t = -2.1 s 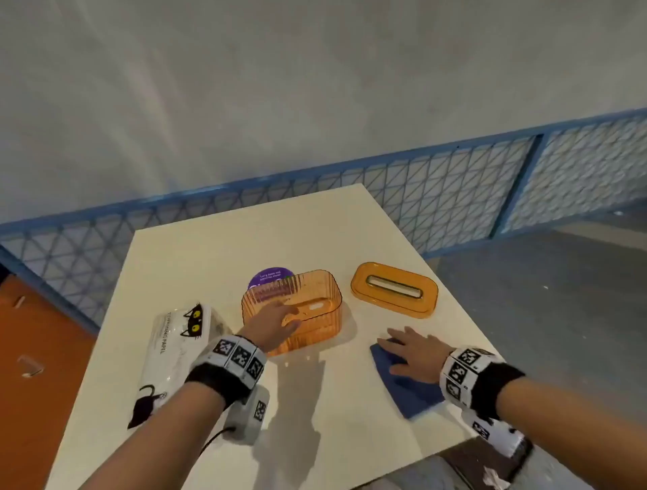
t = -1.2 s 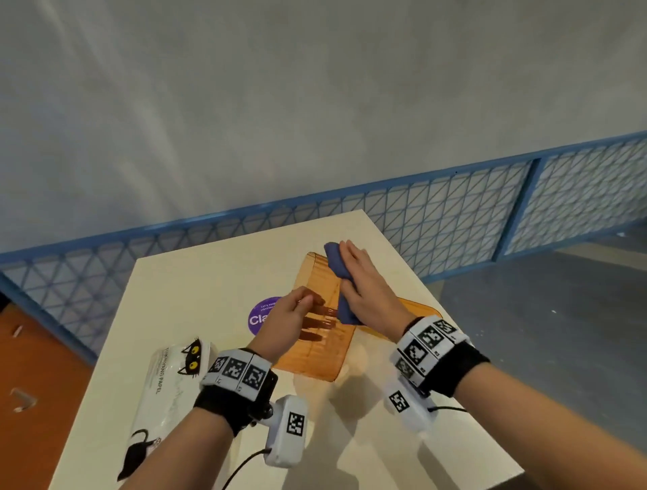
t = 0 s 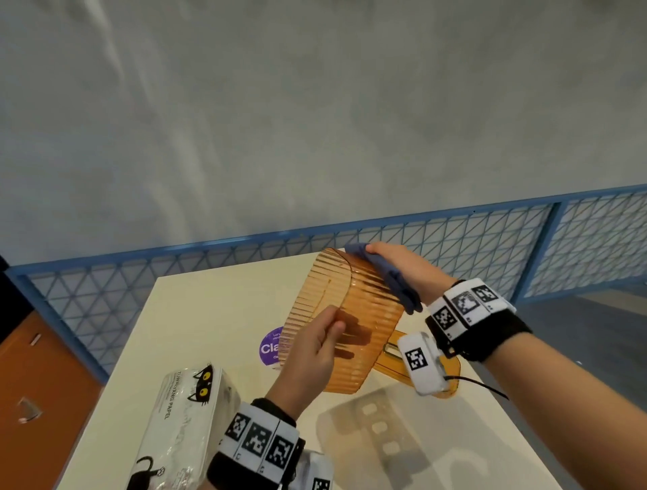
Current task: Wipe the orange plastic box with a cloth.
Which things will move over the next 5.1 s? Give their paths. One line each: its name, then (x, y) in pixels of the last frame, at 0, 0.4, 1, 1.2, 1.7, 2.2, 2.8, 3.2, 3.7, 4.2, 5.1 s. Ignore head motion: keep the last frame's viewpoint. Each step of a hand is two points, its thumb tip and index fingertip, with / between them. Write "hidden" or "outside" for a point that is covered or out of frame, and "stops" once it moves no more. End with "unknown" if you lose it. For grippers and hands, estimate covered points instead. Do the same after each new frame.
orange ribbed plastic box: (342, 320) (343, 355) (320, 368) (335, 352) (333, 390) (321, 329) (304, 318) (312, 322) (305, 339) (291, 353) (287, 346)
blue cloth: (387, 275) (341, 305) (312, 342) (353, 308) (322, 355) (334, 322) (265, 328) (288, 281) (280, 290) (274, 308) (296, 295)
left hand: (339, 318)/(356, 323) (312, 281)/(343, 281) (297, 296)/(328, 295) (313, 300)/(343, 305) (301, 316)/(330, 312) (304, 306)/(321, 293) (276, 305)/(299, 295) (287, 311)/(312, 311) (287, 319)/(298, 303) (288, 336)/(301, 326) (306, 364)/(319, 354)
right hand: (368, 244)/(358, 261) (334, 293)/(329, 265) (305, 314)/(288, 284) (335, 274)/(325, 288) (316, 344)/(306, 318) (328, 295)/(314, 270) (287, 318)/(277, 275) (303, 259)/(296, 232) (292, 257)/(279, 237) (284, 260)/(278, 261) (304, 255)/(306, 264)

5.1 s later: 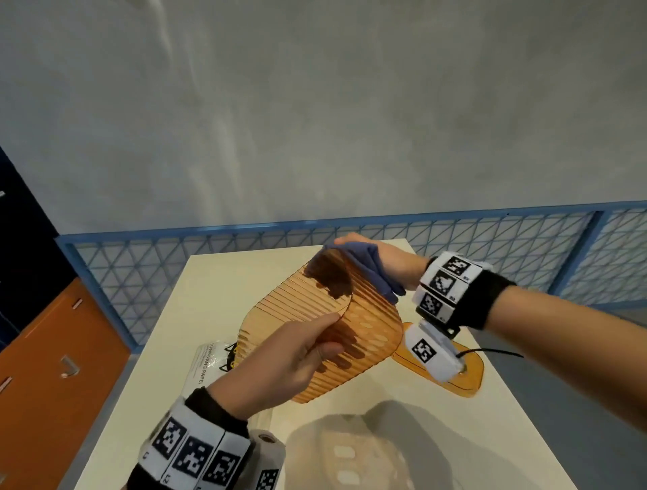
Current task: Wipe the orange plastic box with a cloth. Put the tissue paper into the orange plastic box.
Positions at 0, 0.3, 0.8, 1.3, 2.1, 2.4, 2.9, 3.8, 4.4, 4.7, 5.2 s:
orange ribbed plastic box: (320, 326) (326, 328) (316, 349) (327, 357) (343, 375) (342, 376) (343, 372) (343, 372) (335, 380) stops
blue cloth: (370, 267) (357, 287) (400, 350) (417, 437) (395, 443) stops
cat-print plastic tissue pack wrapper: (212, 369) (212, 369) (212, 369) (212, 369) (212, 369) (200, 399) (195, 417) (177, 427) (142, 419) stops
left hand: (344, 343)/(357, 334) (334, 326)/(347, 325) (346, 328)/(353, 337) (353, 383)/(369, 376) (353, 372)/(345, 340) (250, 429)/(237, 377) (166, 439)/(181, 415) (139, 480)/(152, 471) (218, 404)/(210, 391) (242, 387)/(217, 380) (219, 390)/(218, 379)
right hand: (345, 240)/(344, 250) (342, 254)/(335, 244) (387, 352)/(379, 324) (401, 437)/(404, 405) (397, 374)/(390, 358) (303, 371)/(298, 372) (255, 387)/(260, 408) (263, 394)/(266, 401) (327, 344)/(334, 343) (390, 357)/(391, 352) (387, 368)/(386, 373)

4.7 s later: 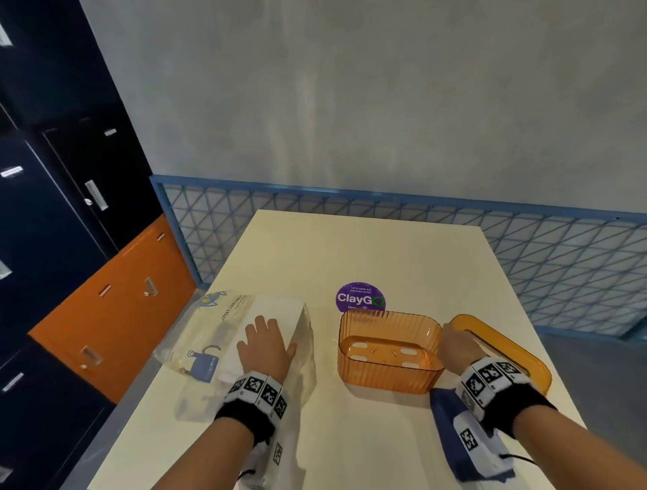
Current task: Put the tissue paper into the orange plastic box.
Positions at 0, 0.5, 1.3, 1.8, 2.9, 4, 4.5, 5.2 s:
bundle of white tissues: hidden (269, 327) (281, 310) (256, 305) (275, 297) (391, 339) (391, 346) (385, 348)
left hand: (293, 337)/(272, 325) (274, 334)/(274, 324) (293, 340)/(301, 326) (238, 318)/(231, 301) (247, 301)/(245, 296) (353, 325)/(351, 321) (360, 335)/(362, 328) (356, 310)/(360, 300)
right hand: (445, 345)/(446, 340) (440, 354)/(437, 359) (305, 290)/(304, 294) (292, 289)/(286, 275) (312, 296)/(315, 288) (419, 337)/(423, 336) (412, 346)/(410, 340) (431, 315)/(419, 305)

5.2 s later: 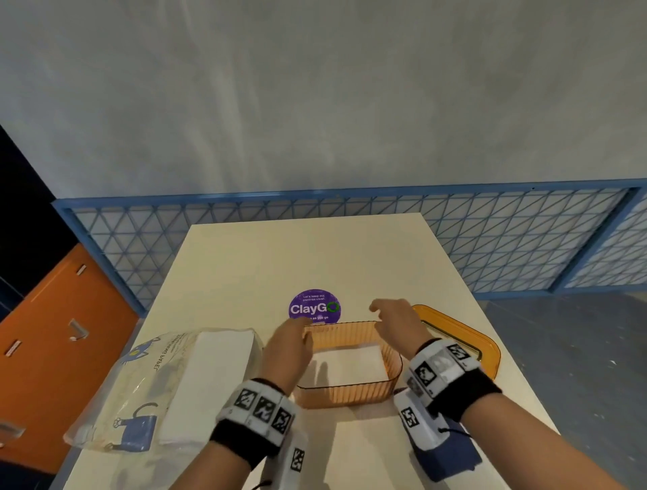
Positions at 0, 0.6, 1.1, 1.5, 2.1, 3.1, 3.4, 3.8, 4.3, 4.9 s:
bundle of white tissues: hidden hidden hidden (209, 370) (197, 349) (181, 355) (175, 356) (189, 362) (290, 327) (344, 358)
left hand: (307, 329)/(311, 315) (248, 373)/(217, 362) (227, 362)/(221, 367) (224, 373)/(220, 365) (179, 358)/(186, 357) (173, 368)/(176, 346) (156, 371)/(148, 350) (167, 378)/(152, 359) (253, 319)/(249, 317) (305, 342)/(305, 327)
right hand: (385, 318)/(372, 308) (393, 346)/(386, 341) (393, 347)/(387, 345) (394, 346)/(388, 344) (376, 325)/(388, 309) (218, 312)/(212, 302) (239, 329)/(227, 316) (247, 337)/(243, 326) (330, 298)/(336, 291) (375, 340)/(372, 347)

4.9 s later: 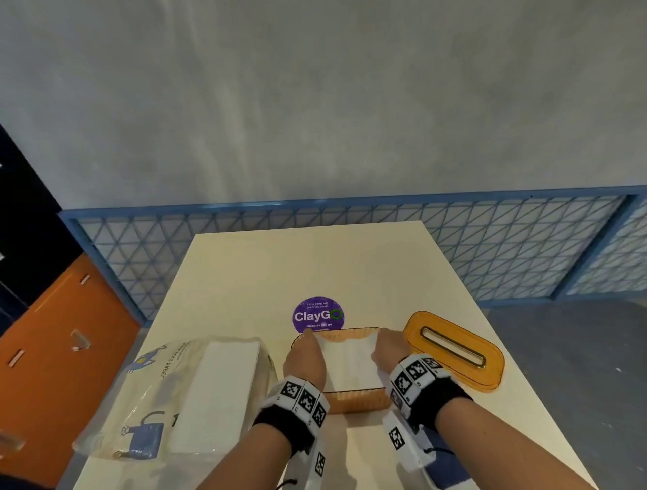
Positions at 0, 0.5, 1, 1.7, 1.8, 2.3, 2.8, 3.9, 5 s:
bundle of white tissues: (350, 364) (346, 370) (349, 370) (334, 380) stops
bundle of white tissues: hidden hidden hidden hidden hidden (216, 371) (217, 351) (203, 357) (225, 373)
left hand: (310, 348)/(309, 333) (326, 370)/(322, 363) (329, 353)/(328, 344) (256, 378)/(231, 365) (251, 375)/(229, 364) (237, 373)/(230, 366) (203, 360)/(206, 363) (161, 383)/(164, 362) (177, 395)/(169, 375)
right hand: (379, 346)/(377, 354) (368, 367)/(361, 355) (370, 347)/(360, 339) (396, 351)/(392, 336) (396, 352)/(391, 337) (396, 351)/(389, 339) (380, 328)/(388, 311) (236, 331)/(229, 324) (265, 360)/(262, 344)

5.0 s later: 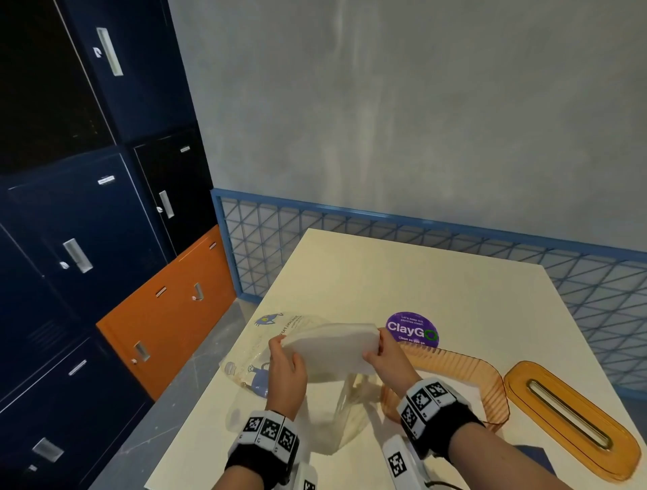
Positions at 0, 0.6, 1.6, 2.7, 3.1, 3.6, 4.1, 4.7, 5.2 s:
bundle of white tissues: (332, 351) (429, 351) (439, 391) stops
bundle of white tissues: hidden hidden hidden hidden (321, 351) (345, 315) (368, 326) (322, 361) (340, 338)
left hand: (292, 354)/(288, 336) (376, 325)/(379, 323) (416, 384)/(415, 376) (339, 356)/(330, 354) (338, 365)/(331, 352) (328, 327)/(334, 315) (333, 353)/(315, 327) (290, 360)/(284, 345) (298, 336)/(300, 335)
right hand: (366, 352)/(366, 337) (461, 347)/(461, 348) (468, 399)/(467, 407) (502, 390)/(493, 376) (503, 391)/(493, 376) (440, 325)/(443, 330) (371, 317)/(363, 308) (359, 352)/(354, 338) (376, 331)/(374, 323)

